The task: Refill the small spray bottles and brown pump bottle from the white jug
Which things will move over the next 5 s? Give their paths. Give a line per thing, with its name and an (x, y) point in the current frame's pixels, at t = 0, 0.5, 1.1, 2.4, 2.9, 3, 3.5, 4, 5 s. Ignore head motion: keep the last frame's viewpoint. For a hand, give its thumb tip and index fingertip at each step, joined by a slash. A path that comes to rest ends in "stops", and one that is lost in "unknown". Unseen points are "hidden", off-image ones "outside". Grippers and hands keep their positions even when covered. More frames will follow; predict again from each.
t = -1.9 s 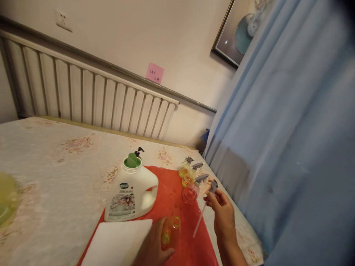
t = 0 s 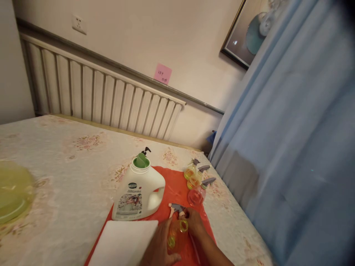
white jug with green spout: (139, 192) (139, 192) (139, 192) (139, 192) (132, 192) (128, 192) (167, 162) (223, 201) (241, 250)
left hand: (173, 259)/(172, 218) (171, 259)/(172, 219) (170, 260)/(173, 219) (179, 250)/(176, 217) unknown
right hand: (182, 214)/(182, 218) (181, 215)/(182, 218) (181, 213)/(182, 218) (162, 195)/(160, 183) (146, 196)/(147, 191) (144, 195)/(146, 188) (181, 165)/(182, 163) (238, 196)/(239, 195) (246, 245)/(232, 221)

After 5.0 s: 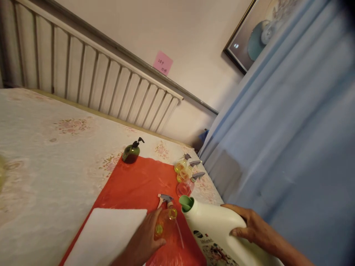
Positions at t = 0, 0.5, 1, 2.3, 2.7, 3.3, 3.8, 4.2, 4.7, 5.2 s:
right hand: (230, 231)/(218, 211) (231, 235)/(223, 223) (229, 235)/(223, 220) (231, 229)/(220, 212) (231, 228)/(219, 211) stops

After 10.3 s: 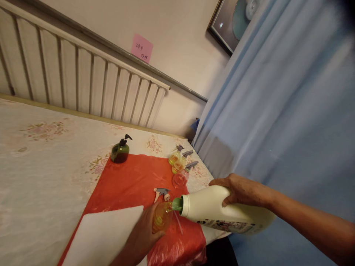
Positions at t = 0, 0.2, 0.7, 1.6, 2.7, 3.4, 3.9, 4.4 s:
white jug with green spout: (222, 211) (222, 210) (222, 210) (222, 210) (223, 209) (218, 223) (201, 173) (141, 167)
left hand: (158, 231)/(159, 202) (158, 231)/(159, 202) (158, 231)/(158, 202) (158, 231)/(159, 202) (159, 230)/(160, 202) (158, 232)/(159, 202) (156, 235)/(158, 204) (158, 239)/(159, 204)
right hand: (225, 207)/(212, 192) (225, 206)/(211, 192) (224, 206)/(212, 192) (225, 206)/(212, 192) (225, 205)/(211, 192) (225, 215)/(214, 206) (217, 165)/(212, 160) (154, 166)/(153, 161)

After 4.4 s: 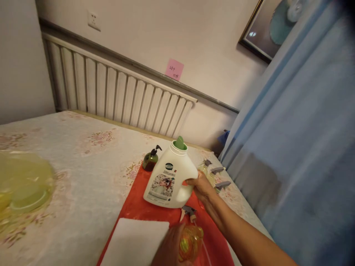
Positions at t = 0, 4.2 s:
white jug with green spout: (171, 179) (162, 195)
clear yellow spray bottle: (190, 242) (192, 252)
gray trigger spray head with tube: (189, 211) (201, 228)
left hand: outside/(185, 223) (202, 259)/(194, 239)
right hand: (184, 181)/(182, 174) (200, 239)/(200, 229)

